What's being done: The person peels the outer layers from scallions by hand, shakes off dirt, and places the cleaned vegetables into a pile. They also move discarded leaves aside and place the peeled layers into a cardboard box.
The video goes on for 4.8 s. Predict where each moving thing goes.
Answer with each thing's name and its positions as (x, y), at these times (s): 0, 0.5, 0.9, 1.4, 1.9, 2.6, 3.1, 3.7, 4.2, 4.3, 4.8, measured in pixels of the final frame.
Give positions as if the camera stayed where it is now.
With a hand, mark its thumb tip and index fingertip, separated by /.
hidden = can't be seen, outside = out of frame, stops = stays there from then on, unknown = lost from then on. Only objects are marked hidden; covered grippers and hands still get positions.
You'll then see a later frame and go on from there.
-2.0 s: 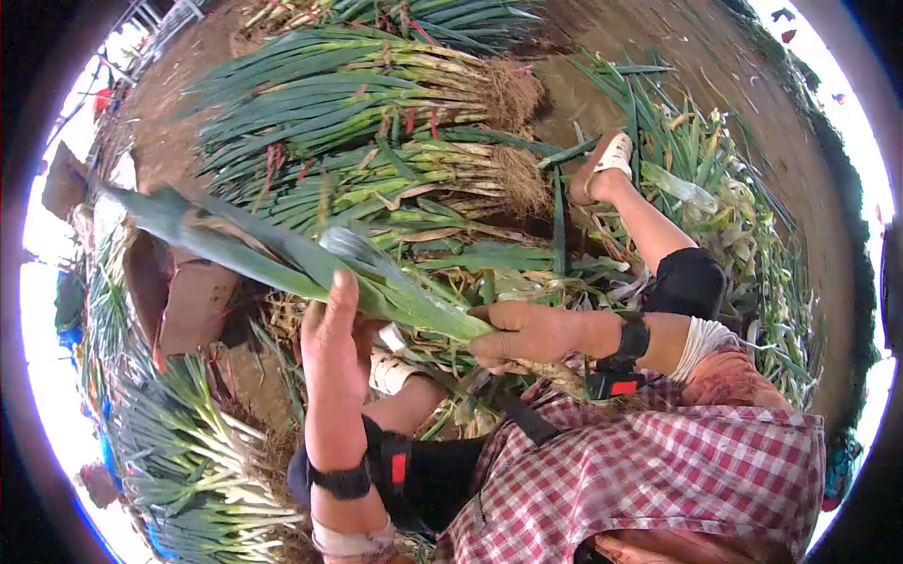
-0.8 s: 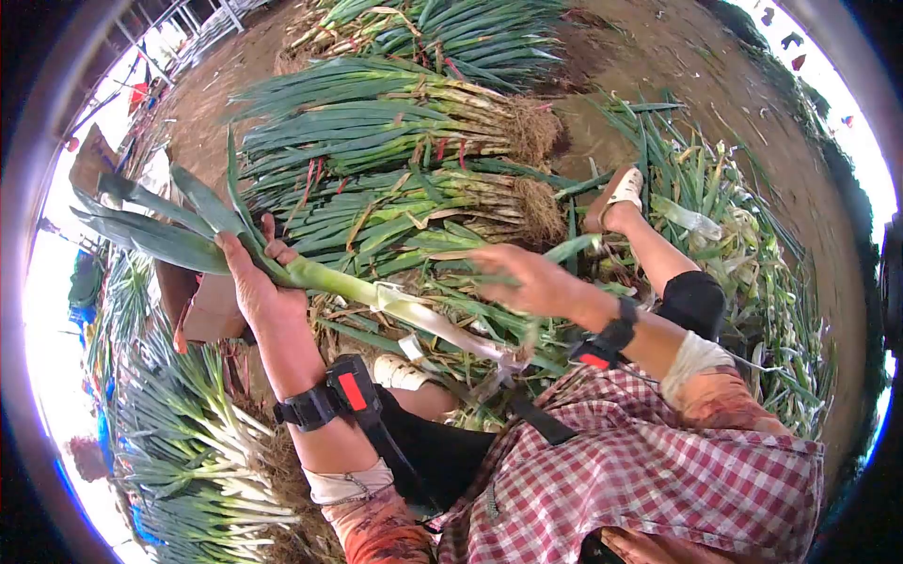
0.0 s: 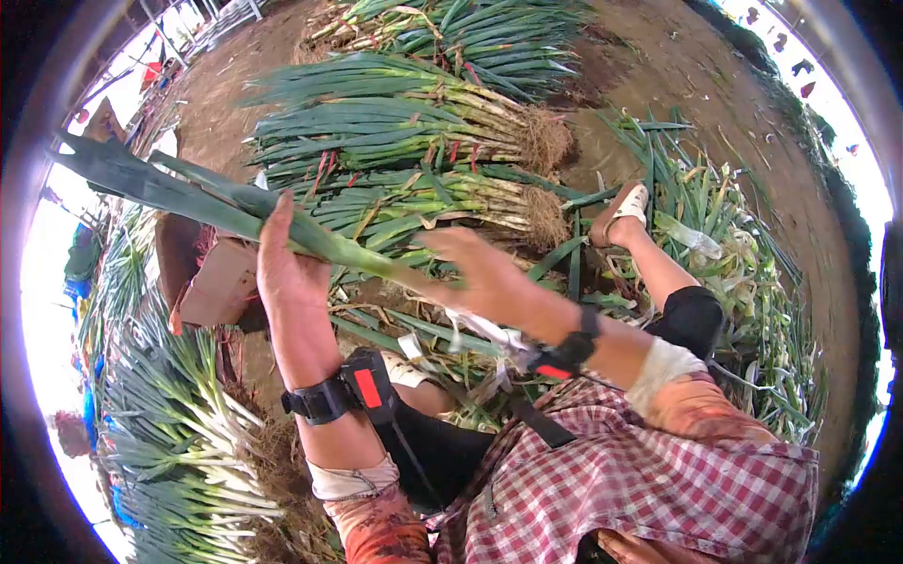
scallion: (346, 254) (299, 263) (292, 280) (317, 301) (274, 335) (394, 252) (447, 302) (458, 252) (195, 387) (147, 432) hidden
left hand: (282, 198)/(288, 199) (251, 203)/(268, 211) (195, 238)/(199, 242) (199, 268)/(214, 268) (191, 318)/(205, 312) (411, 268)/(412, 265) (396, 271)/(423, 273) (468, 292)/(489, 295) (220, 394)/(226, 383) (151, 438)/(159, 425) (175, 373)/(188, 336)
right hand: (428, 289)/(426, 238) (386, 320)/(378, 295) (605, 329)/(606, 322) (485, 373)/(485, 368) (640, 347)/(637, 353) (478, 341)/(478, 356) (552, 374)/(549, 389) (535, 327)/(542, 343) (500, 384)/(494, 380) (496, 383)/(493, 380) (472, 373)/(481, 368)

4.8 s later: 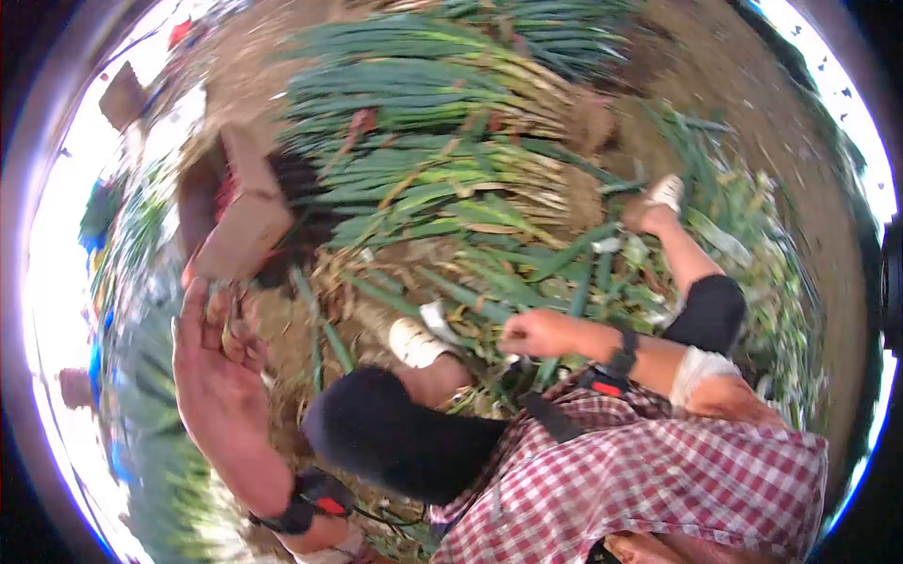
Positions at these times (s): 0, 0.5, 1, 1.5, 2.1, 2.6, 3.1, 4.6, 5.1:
scallion: hidden (498, 230) (465, 269) (432, 246) (341, 230) (334, 228) (303, 248) (408, 299) (408, 299)
left hand: (179, 325)/(199, 284) (361, 206)/(371, 203) (404, 224)/(413, 222) (398, 190)/(405, 179) (291, 179)/(286, 173) (244, 150)/(264, 150) (195, 186)/(242, 143) (436, 248)/(409, 221) (450, 232)/(418, 218)
right hand: (503, 348)/(512, 344) (528, 238)/(538, 226) (509, 270)/(513, 282) (533, 286)/(519, 323) (487, 291)/(492, 278) (443, 251)/(440, 258) (435, 256)/(446, 266) (553, 225)/(553, 213) (526, 209)/(525, 197)

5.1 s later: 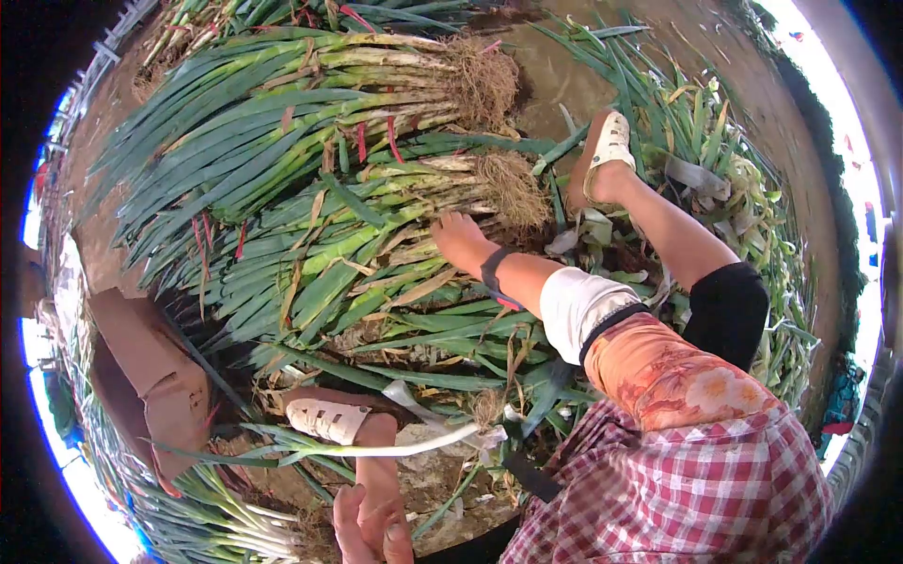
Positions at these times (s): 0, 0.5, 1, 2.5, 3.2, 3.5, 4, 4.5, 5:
thin scallion: (416, 237) (417, 311) (478, 497) (347, 470) (351, 560) outside outside outside outside
left hand: (394, 529)/(339, 490) (410, 518)/(375, 485) (407, 489)/(419, 471) outside/(310, 548) outside/(266, 553) outside outside outside outside
right hand: (446, 241)/(438, 225) (455, 330)/(467, 331) (613, 503)/(611, 488) (573, 312)/(576, 314) (443, 530)/(437, 502) (455, 531)/(458, 516) (481, 481)/(475, 479) (611, 335)/(610, 332) (512, 540)/(511, 520)

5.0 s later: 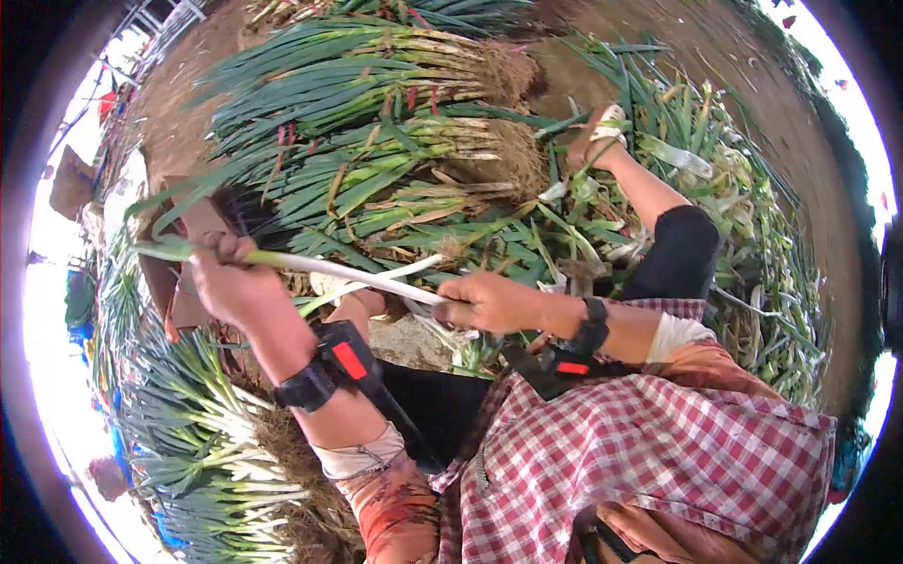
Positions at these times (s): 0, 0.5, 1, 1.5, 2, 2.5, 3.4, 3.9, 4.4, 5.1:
thin scallion: (296, 262) (384, 170) (530, 208) (307, 157) hidden hidden hidden hidden hidden hidden
thick scallion: hidden hidden hidden hidden hidden hidden (417, 169) (470, 172) (368, 127) (459, 189)
scallion with a dry leaf: hidden hidden hidden hidden hidden hidden (425, 214) (469, 232) (453, 250) (453, 250)
left hand: (209, 236)/(209, 228) (406, 188)/(398, 171) (531, 264)/(537, 242) (291, 123)/(292, 129) (153, 302)/(164, 287) (322, 248)/(335, 238) (345, 245)/(357, 243) (435, 148)/(448, 151) (296, 35)/(315, 44) (432, 179)/(445, 174)
right hand: (438, 315)/(445, 312) (507, 314)/(516, 317) (531, 302)/(533, 294) (533, 312)/(546, 308) (517, 311)/(530, 307) (452, 259)/(463, 257) (488, 173)/(499, 161) (581, 202)/(585, 197) (588, 261)/(581, 256) (537, 274)/(537, 272)

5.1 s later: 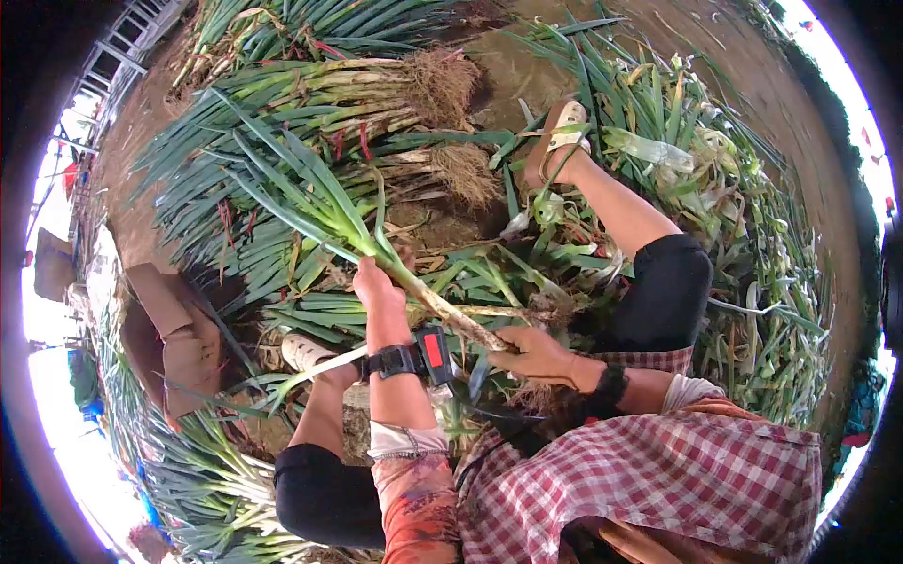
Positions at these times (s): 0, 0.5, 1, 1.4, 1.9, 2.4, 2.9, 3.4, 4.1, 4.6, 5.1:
scallion: (327, 367) (327, 367) (327, 367) (327, 367) (327, 367) (327, 367) (327, 367) (325, 389) (301, 421) (240, 501) hidden
thick scallion: (395, 268) (396, 214) (376, 256) (385, 253) (411, 235) (364, 267) (248, 323) (308, 394) (307, 423) (237, 521) outside
left hand: (368, 254)/(382, 244) (497, 327)/(506, 326) (377, 258)/(410, 248) (368, 257)/(387, 253) (394, 274)/(421, 265) (307, 245)/(338, 236) (157, 323)/(173, 314) (308, 381)/(310, 387) (287, 414)/(295, 397) (196, 548)/(190, 532) outside
right hand: (492, 358)/(494, 347) (500, 286)/(491, 309) (507, 328)/(494, 353) (510, 332)/(503, 359) (519, 299)/(510, 333) (451, 309)/(453, 339) (538, 341)/(536, 340) (475, 289)/(475, 259) (399, 440)/(398, 419) (437, 502)/(423, 477) outside

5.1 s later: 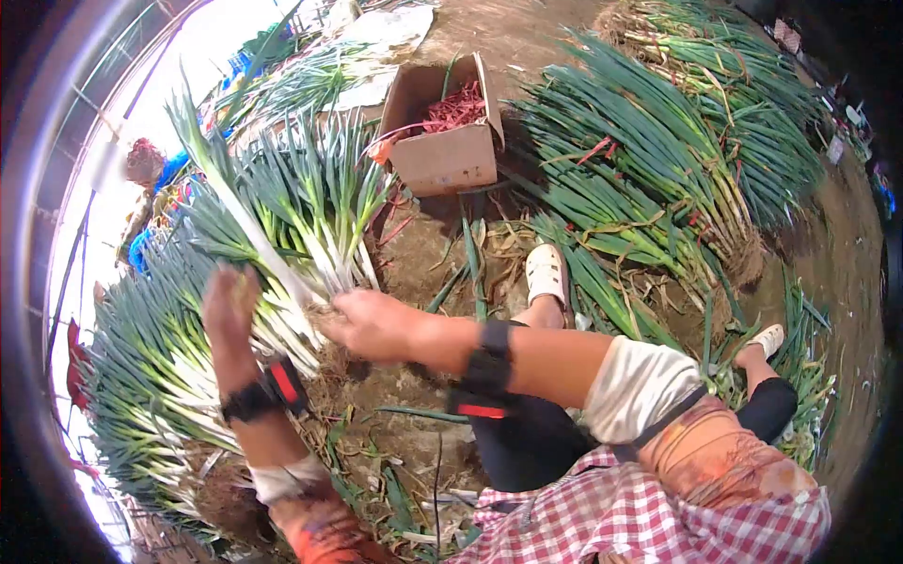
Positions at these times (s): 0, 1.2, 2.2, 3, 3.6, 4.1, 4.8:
scallion with a dry leaf: hidden (636, 332) (670, 282) (642, 283) (682, 221) (680, 214) (668, 246)
left hand: (230, 277)/(229, 266) (710, 265)/(697, 262) (754, 220)/(751, 227) (726, 206)/(716, 207) (772, 256)/(754, 234) (765, 262)/(746, 236) (743, 243)/(728, 235)
right hand: (326, 328)/(339, 314) (670, 368)/(670, 371) (752, 293)/(733, 279) (714, 401)/(718, 405) (737, 304)/(711, 281) (740, 296)/(731, 277) (718, 335)/(720, 332)

